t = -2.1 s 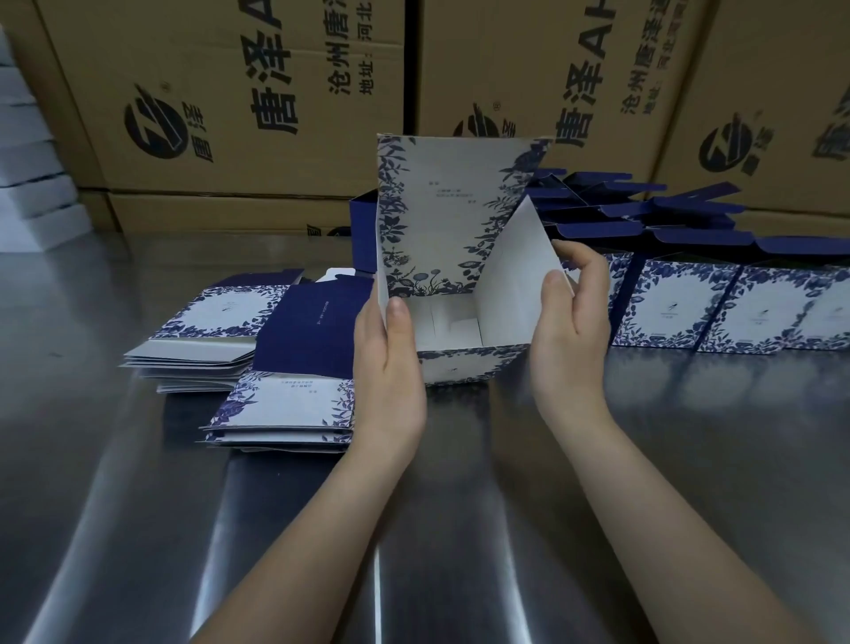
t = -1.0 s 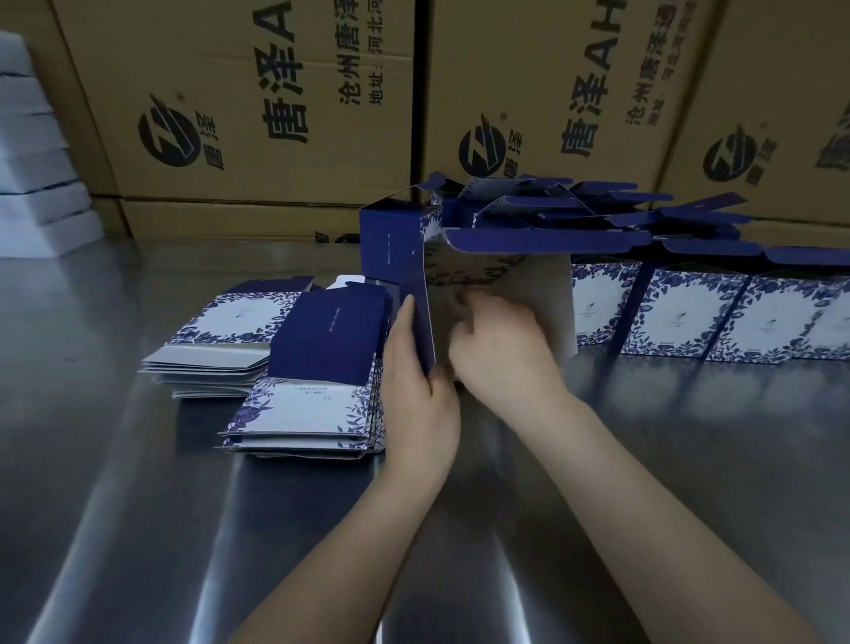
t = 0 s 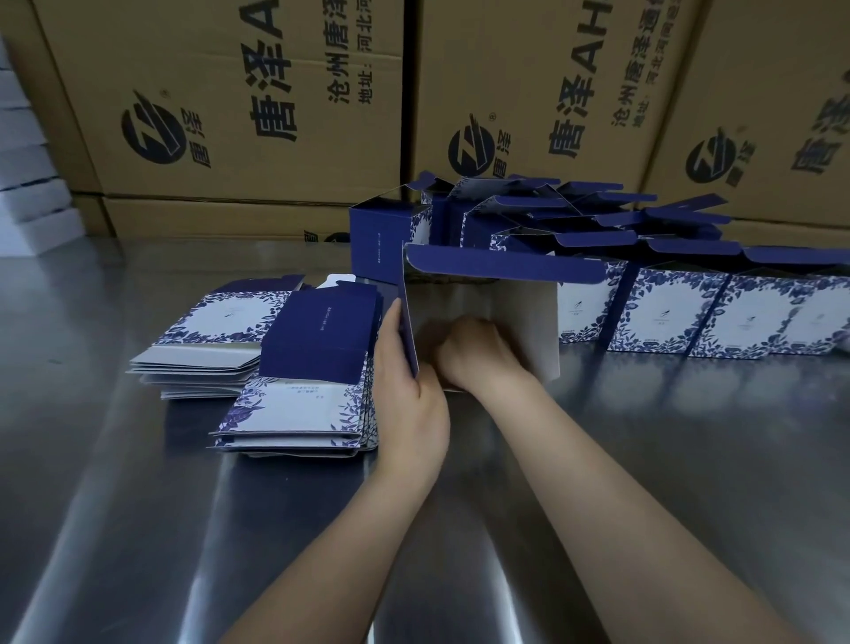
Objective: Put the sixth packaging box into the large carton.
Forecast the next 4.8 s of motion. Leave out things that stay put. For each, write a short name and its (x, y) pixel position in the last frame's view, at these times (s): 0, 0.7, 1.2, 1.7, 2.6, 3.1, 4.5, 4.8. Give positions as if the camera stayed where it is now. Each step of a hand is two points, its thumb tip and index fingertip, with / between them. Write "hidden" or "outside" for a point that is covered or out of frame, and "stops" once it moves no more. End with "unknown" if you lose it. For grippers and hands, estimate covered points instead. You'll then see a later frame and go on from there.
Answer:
navy and white floral packaging box: (478, 319) (478, 321) (478, 320) (481, 315) (485, 313) (484, 315) (483, 309) (465, 303)
left hand: (415, 364)/(398, 302) (414, 361)/(397, 301) (411, 360)/(396, 297) (409, 364)/(394, 294) (409, 363)/(390, 296) (414, 371)/(397, 299) (415, 361)/(396, 288) (407, 352)/(387, 277)
right hand: (436, 340)/(442, 356) (409, 350)/(413, 361) (410, 349)/(410, 356) (408, 334)/(421, 349) (424, 333)/(435, 345) (414, 353)/(426, 370) (450, 315)/(448, 327) (524, 278)/(494, 291)

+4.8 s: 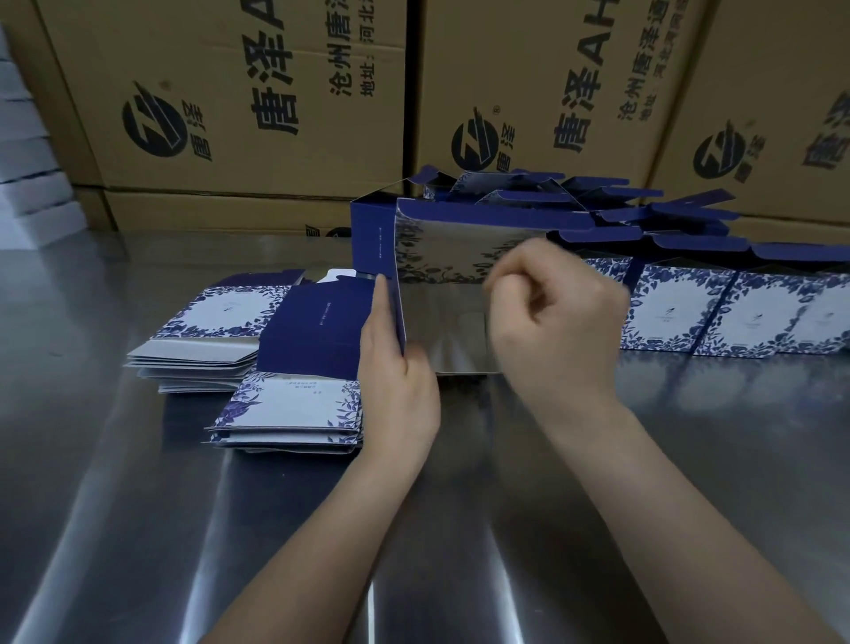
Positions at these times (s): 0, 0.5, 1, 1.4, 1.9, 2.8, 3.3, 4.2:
navy and white floral packaging box: (465, 299) (470, 302) (482, 351) (483, 366) (489, 375) stops
left hand: (405, 348)/(386, 271) (414, 326)/(386, 250) (399, 270)/(413, 251) (407, 275)/(405, 238) (437, 287)/(435, 257) (432, 326)/(450, 323) (425, 334)/(420, 335) (429, 318)/(422, 288)
right hand: (524, 273)/(493, 286) (541, 274)/(533, 224) (547, 250)/(528, 228) (537, 271)/(542, 238) (536, 280)/(538, 224) (522, 316)/(505, 275) (531, 339)/(507, 318) (526, 307)/(544, 278)

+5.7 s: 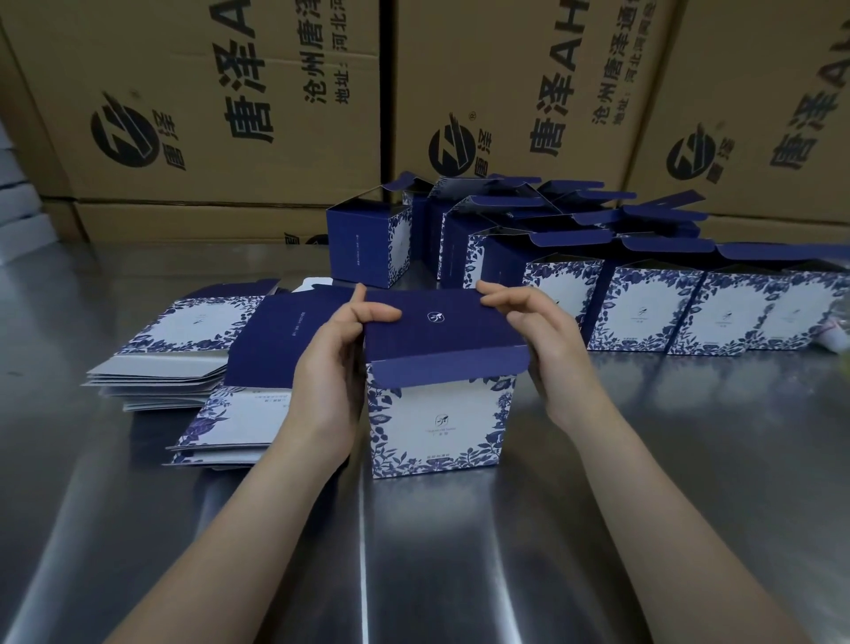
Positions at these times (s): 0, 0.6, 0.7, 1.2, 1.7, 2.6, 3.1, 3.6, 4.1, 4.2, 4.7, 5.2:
navy and white floral packaging box: (441, 378) (436, 371) (434, 369) (435, 363) (435, 362) (431, 357) stops
left hand: (363, 325)/(403, 317) (375, 309)/(404, 309) (392, 308)/(418, 308) (421, 340)/(435, 322) (432, 329)/(440, 327) (395, 310)/(388, 281) (422, 315)/(390, 286) (407, 317)/(389, 285) (416, 338)/(427, 324) (415, 338)/(423, 321) (407, 337)/(420, 316) (406, 335)/(421, 316)
right hand: (509, 322)/(483, 310) (473, 349)/(456, 314) (465, 351)/(456, 312) (450, 352)/(450, 333) (441, 332)/(448, 312) (467, 319)/(476, 277) (434, 330)/(470, 280) (453, 326)/(475, 276) (446, 346)/(445, 314) (445, 342)/(445, 314) (457, 341)/(454, 315) (452, 341)/(451, 314)

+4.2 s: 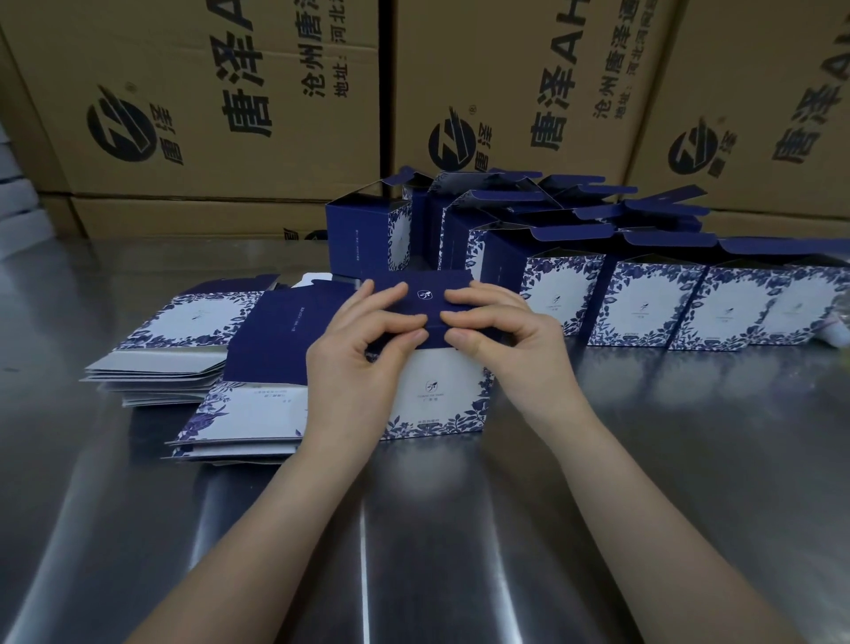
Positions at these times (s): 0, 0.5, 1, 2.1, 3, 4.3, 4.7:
navy and white floral packaging box: (428, 353) (431, 354) (429, 351) (607, 348) (669, 315) stops
left hand: (415, 333)/(423, 315) (407, 331)/(420, 311) (406, 330)/(421, 311) (469, 420)/(503, 424) (464, 433)/(495, 436) (458, 427)/(492, 428) (348, 325)/(364, 303)
right hand: (445, 337)/(446, 309) (458, 336)/(454, 310) (452, 336)/(451, 309) (575, 307)/(587, 304) (696, 296)/(704, 291) (707, 292)/(698, 282) (583, 299)/(562, 270)

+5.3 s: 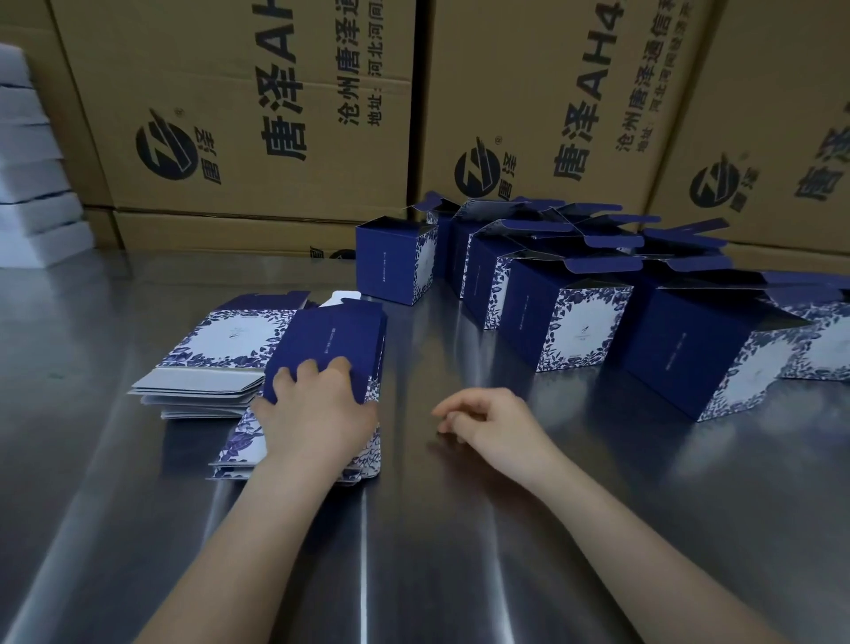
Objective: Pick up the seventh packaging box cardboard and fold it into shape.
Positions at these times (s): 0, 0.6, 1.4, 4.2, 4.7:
navy and white floral box cardboard: (284, 364) (351, 343) (436, 349) (435, 361) (429, 371)
left hand: (373, 398)/(345, 369) (428, 385)/(415, 348) (371, 331)/(340, 289) unknown
right hand: (452, 420)/(433, 422) (461, 368)/(447, 360) (513, 344)/(491, 350) (448, 357)/(456, 298) (427, 369)/(438, 310)

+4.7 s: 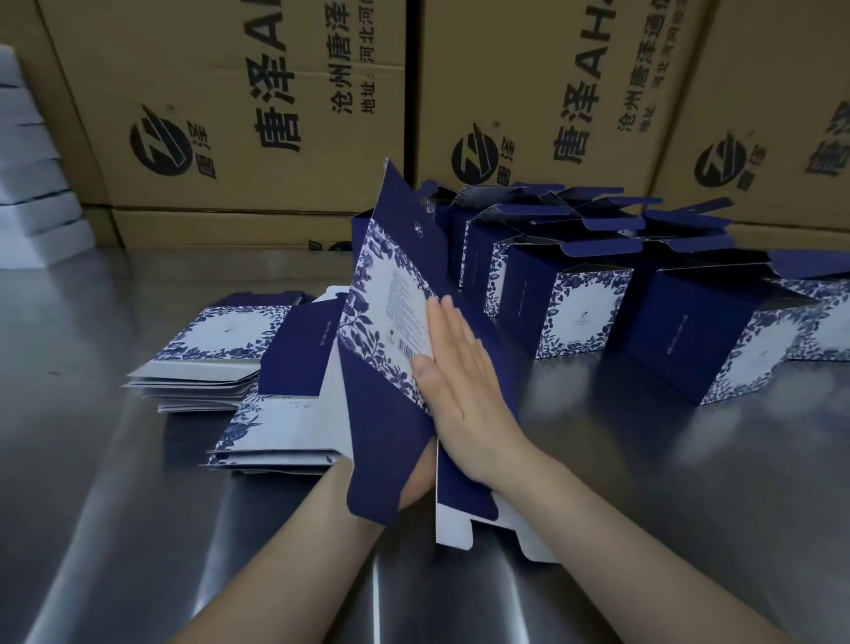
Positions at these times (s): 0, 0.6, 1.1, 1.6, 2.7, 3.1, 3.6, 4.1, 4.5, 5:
navy and white floral box cardboard: (418, 359) (458, 321) (461, 282) (465, 288) (464, 287) (466, 286) (476, 288) (481, 293) (485, 299) (485, 303)
right hand: (418, 357)/(429, 297) (531, 304)/(501, 282) (517, 299)/(509, 259) (522, 310)/(537, 280) (526, 308)/(533, 263) (523, 305)/(539, 258) (515, 312)/(548, 261) (520, 325)/(529, 240) (518, 320)/(557, 226) (531, 308)/(551, 232)

